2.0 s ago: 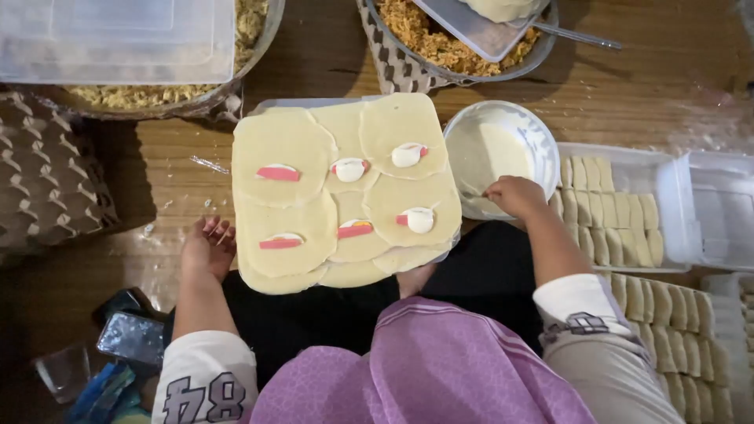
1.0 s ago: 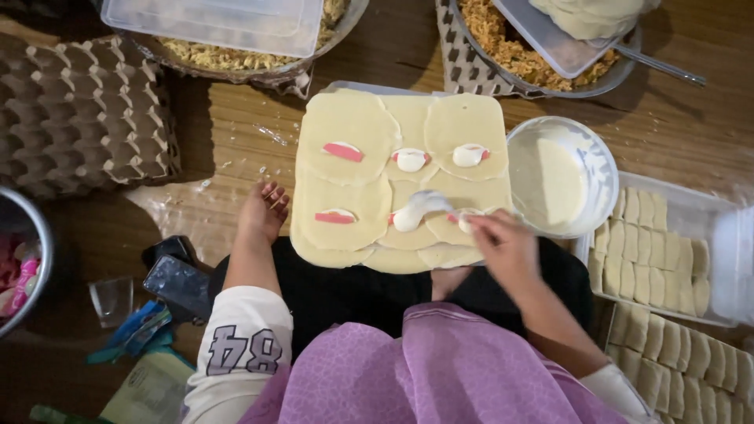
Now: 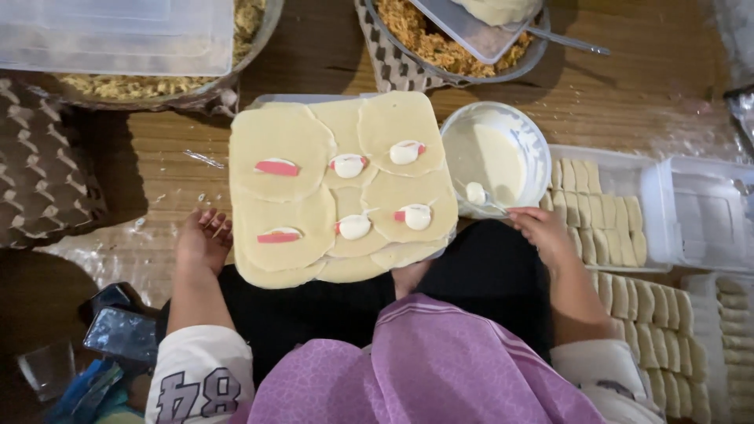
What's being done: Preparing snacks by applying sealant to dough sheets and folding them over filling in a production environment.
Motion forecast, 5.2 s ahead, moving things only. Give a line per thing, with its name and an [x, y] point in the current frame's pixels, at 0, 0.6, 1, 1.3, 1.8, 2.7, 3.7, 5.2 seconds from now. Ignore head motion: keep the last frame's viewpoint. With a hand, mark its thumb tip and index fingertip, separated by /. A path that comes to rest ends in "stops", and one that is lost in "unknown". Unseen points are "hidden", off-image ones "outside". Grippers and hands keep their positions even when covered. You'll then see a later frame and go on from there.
metal spoon: [491, 203] [279, 163] [493, 114] [484, 198] [493, 203] [354, 171] [490, 181] [428, 145]
left hand: [199, 211]/[212, 214] [197, 205]/[211, 208] [198, 205]/[197, 222] [194, 213]/[207, 213] [197, 212]/[211, 212] [199, 203]/[213, 205] [200, 212]/[214, 212] [197, 212]/[210, 212]
right hand: [513, 216]/[510, 210] [304, 172]/[295, 169] [509, 136]/[505, 129] [500, 194]/[496, 199] [511, 209]/[509, 204] [388, 187]/[389, 192] [511, 193]/[507, 184] [452, 162]/[446, 153]

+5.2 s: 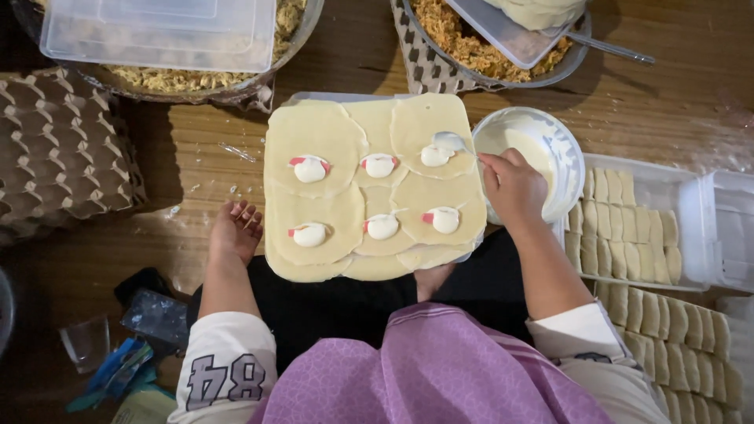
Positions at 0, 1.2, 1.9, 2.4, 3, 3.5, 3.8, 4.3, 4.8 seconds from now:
metal spoon: [463, 148] [525, 200] [532, 212] [424, 145] [402, 148] [397, 151] [401, 145] [290, 159] [290, 213]
right hand: [486, 167]/[481, 157] [543, 207]/[540, 203] [550, 213]/[547, 210] [449, 162]/[447, 150] [429, 160]/[426, 155] [424, 162]/[422, 157] [433, 158]/[428, 150] [333, 167]/[320, 162] [338, 223]/[329, 215]

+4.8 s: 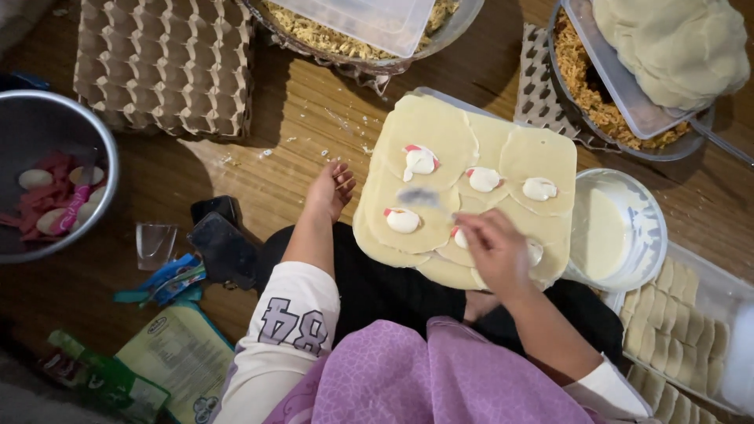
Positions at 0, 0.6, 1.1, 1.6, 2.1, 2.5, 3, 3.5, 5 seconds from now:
metal spoon: [436, 205] [515, 232] [582, 233] [605, 261] [587, 218] stops
left hand: [336, 160]/[345, 166] [335, 159]/[346, 165] [336, 162]/[346, 168] [384, 97]/[383, 101] [387, 156]/[384, 149] [390, 152]/[386, 148] [392, 144]/[388, 140] [391, 131]/[387, 130] [404, 126]/[409, 116]
right hand: [461, 228]/[457, 218] [534, 256]/[536, 257] [591, 258]/[591, 251] [618, 280]/[624, 277] [445, 176]/[446, 176] [438, 180]/[442, 176] [444, 164]/[448, 160] [455, 133]/[441, 126] [440, 123]/[437, 126]

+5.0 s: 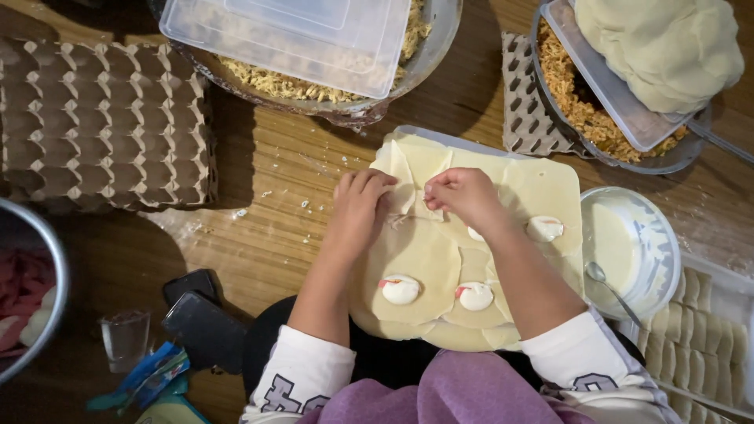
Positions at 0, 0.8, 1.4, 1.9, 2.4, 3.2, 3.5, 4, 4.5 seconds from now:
dough wrapper with filling: [419, 187] [419, 192] [417, 178] [418, 165] [423, 160] [421, 150] [426, 130] [465, 213] [510, 288]
left hand: [390, 197]/[394, 185] [403, 218]/[407, 198] [409, 185]/[404, 176] [403, 169]/[403, 160] [405, 174]/[409, 149] [408, 154]/[401, 135] [420, 153]/[423, 113] [523, 279]/[520, 229] [552, 303]/[581, 296]
right hand: [430, 190]/[427, 190] [424, 221]/[422, 197] [433, 185]/[434, 180] [439, 172]/[436, 162] [432, 172]/[425, 151] [435, 164]/[432, 141] [435, 138]/[435, 106] [512, 363]/[543, 244] outside/[645, 342]

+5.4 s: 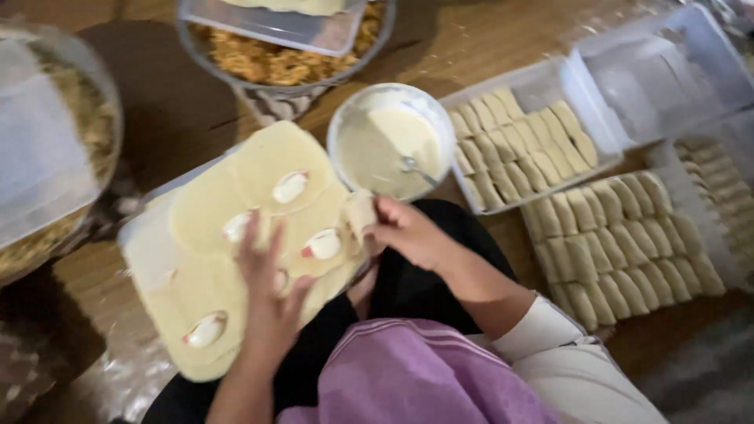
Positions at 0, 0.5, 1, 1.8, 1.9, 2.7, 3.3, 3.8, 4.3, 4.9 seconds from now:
dough wrapper with filling: [360, 216] [548, 74] [521, 91] hidden hidden hidden hidden hidden hidden hidden
dough wrapper with filling: [204, 324] [204, 324] [204, 324] [191, 332] [190, 333] [188, 322] [160, 307] stops
right hand: [365, 232]/[356, 208] [538, 81]/[543, 75] [526, 104]/[532, 104] [216, 360]/[213, 348] [215, 360]/[212, 350] [223, 247]/[214, 246] [308, 190]/[306, 185] [292, 163]/[292, 161] [273, 180]/[264, 174] [297, 159]/[277, 153]

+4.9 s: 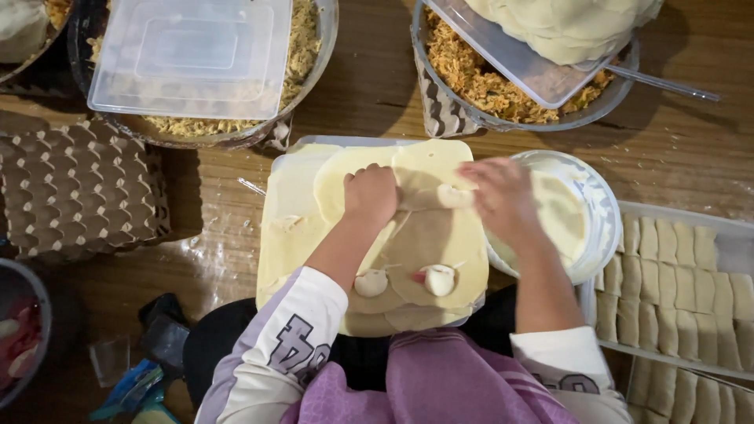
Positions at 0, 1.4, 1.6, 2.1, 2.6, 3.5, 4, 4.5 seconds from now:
dough wrapper with filling: [435, 186] [438, 187] [437, 186] [441, 174] [442, 183] [437, 178] [443, 159] [447, 208]
left hand: [392, 185]/[388, 190] [427, 207]/[426, 193] [425, 200]/[424, 194] [456, 223]/[454, 196] [431, 210]/[432, 188] [423, 181]/[422, 176] [430, 166]/[432, 154] [427, 219]/[425, 208]
right hand: [471, 198]/[458, 183] [451, 209]/[451, 195] [449, 208]/[447, 188] [460, 164]/[470, 163] [458, 179]/[462, 166] [454, 191]/[454, 178] [462, 170]/[457, 153] [465, 222]/[463, 208]

